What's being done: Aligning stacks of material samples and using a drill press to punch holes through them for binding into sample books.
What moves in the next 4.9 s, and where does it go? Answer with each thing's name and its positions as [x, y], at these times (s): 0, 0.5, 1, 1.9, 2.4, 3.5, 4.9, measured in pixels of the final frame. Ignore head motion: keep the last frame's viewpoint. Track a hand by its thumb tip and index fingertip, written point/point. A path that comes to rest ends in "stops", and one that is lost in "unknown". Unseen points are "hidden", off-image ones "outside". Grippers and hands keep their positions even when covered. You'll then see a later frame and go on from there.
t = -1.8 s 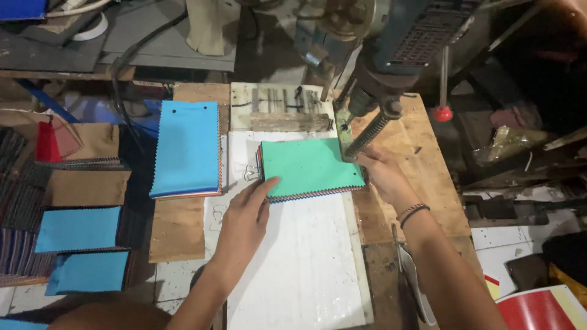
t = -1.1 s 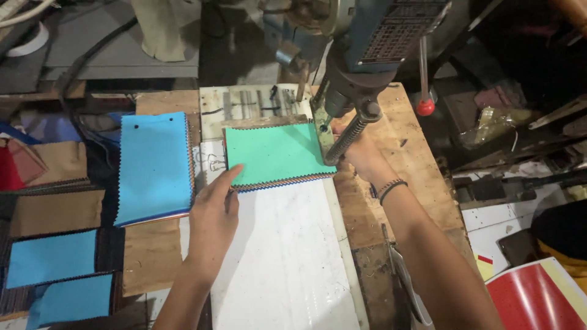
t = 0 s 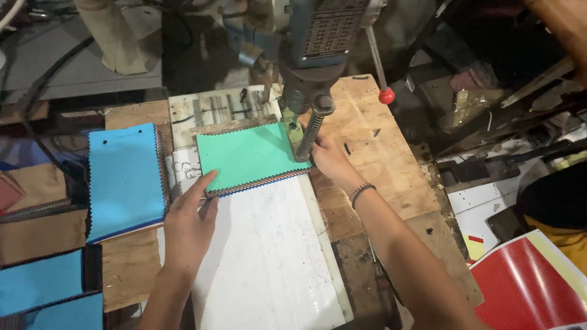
drill press feed handle with red knobs: [375, 53] [375, 53] [375, 53] [375, 53] [375, 53] [375, 53] outside
left hand: [213, 204]/[213, 174] [215, 203]/[215, 174] [227, 201]/[216, 167] [212, 206]/[211, 172] [232, 136]/[200, 143] [224, 140]/[185, 134] [291, 184]/[288, 150]
right hand: [305, 138]/[298, 131] [300, 139]/[299, 129] [301, 138]/[301, 122] [306, 176]/[310, 167] [307, 176]/[312, 165] [306, 176]/[313, 165] outside

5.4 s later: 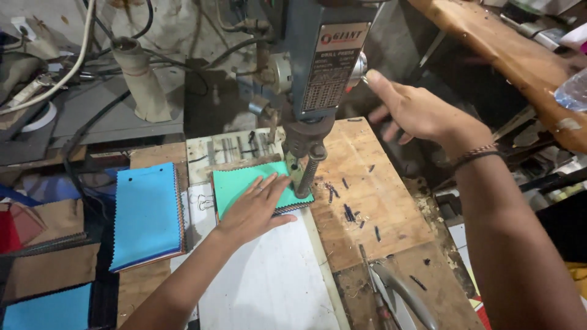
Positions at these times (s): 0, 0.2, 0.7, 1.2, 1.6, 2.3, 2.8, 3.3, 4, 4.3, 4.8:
drill press feed handle with red knobs: [365, 78] [365, 70] [364, 69] [374, 51] [393, 59] [425, 63] [423, 67] [384, 73] [370, 71] [372, 72] [377, 74]
right hand: [368, 79]/[374, 97] [378, 26]/[338, 44] outside outside/[442, 25] [485, 17]/[463, 31] [489, 45]/[464, 60] [484, 63]/[461, 72] [466, 65]/[458, 92] [395, 66]/[411, 99] [397, 70]/[410, 106] [396, 70]/[411, 110]

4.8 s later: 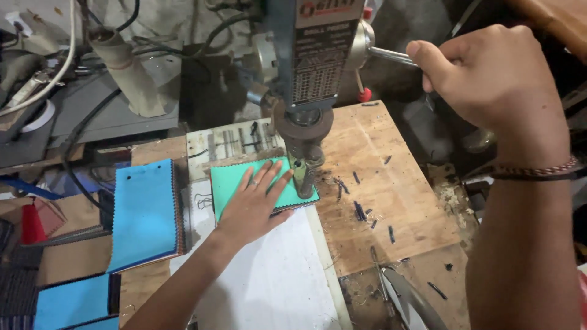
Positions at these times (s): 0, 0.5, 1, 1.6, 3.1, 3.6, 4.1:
drill press feed handle with red knobs: [385, 54] [387, 56] [387, 57] [388, 60] [392, 69] stops
right hand: [414, 46]/[434, 96] [421, 42]/[431, 96] [429, 43]/[430, 99] [426, 45]/[432, 99] [405, 83]/[446, 118] [401, 85]/[428, 118] [399, 85]/[424, 118]

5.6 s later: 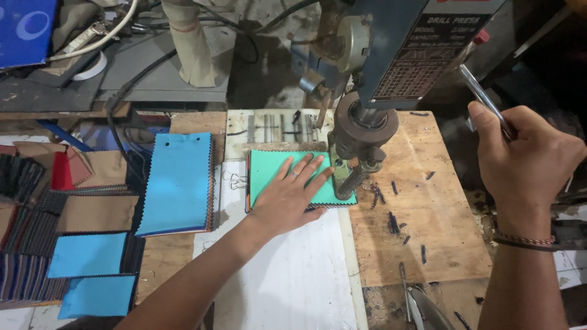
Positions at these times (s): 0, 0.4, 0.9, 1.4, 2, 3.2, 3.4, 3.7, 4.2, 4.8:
drill press feed handle with red knobs: [474, 84] [473, 86] [473, 87] [463, 84] [458, 77] [457, 82] stops
right hand: [475, 102]/[499, 145] [471, 104]/[491, 140] [472, 106]/[488, 141] [467, 108]/[480, 138] [464, 106]/[476, 144] [458, 106]/[469, 140] [459, 106]/[469, 138] [458, 106]/[467, 138] [458, 107]/[461, 134] [461, 111]/[481, 146]

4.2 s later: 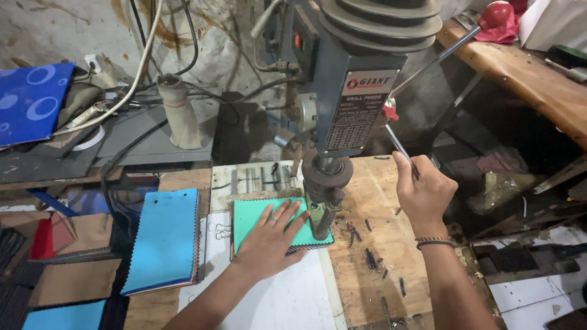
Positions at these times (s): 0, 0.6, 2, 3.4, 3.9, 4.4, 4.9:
right hand: [399, 155]/[407, 176] [400, 158]/[420, 184] [398, 158]/[401, 179] [398, 155]/[397, 175] stops

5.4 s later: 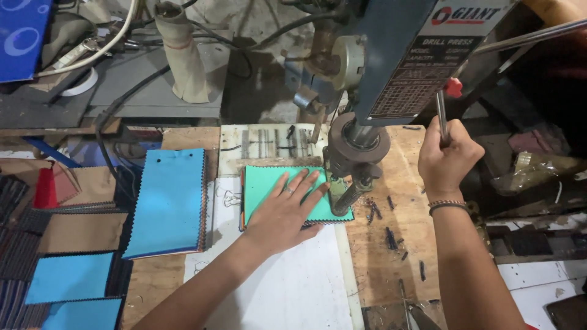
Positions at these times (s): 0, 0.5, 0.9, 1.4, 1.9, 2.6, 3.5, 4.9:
green-topped fabric sample stack: [294, 195] [295, 196] [293, 195] [294, 196] [293, 196] [292, 200] [292, 198] outside
drill press feed handle with red knobs: [441, 103] [439, 103] [438, 103] [437, 107] [437, 108] [494, 79] [509, 113] [509, 113]
brown-handled screwdriver: [405, 311] [405, 311] [405, 311] [405, 311] [405, 311] [405, 311] [405, 311] outside
left hand: [324, 226]/[324, 187] [323, 228]/[323, 189] [322, 228]/[322, 191] [323, 227]/[321, 192] [322, 228]/[322, 191] [323, 231]/[325, 189] [258, 230]/[280, 195] [323, 311]/[280, 299]
right hand: [442, 119]/[443, 151] [440, 117]/[436, 143] [432, 114]/[431, 140] [430, 111]/[426, 132] [428, 111]/[418, 122] [580, 40]/[561, 94] outside/[566, 209] outside

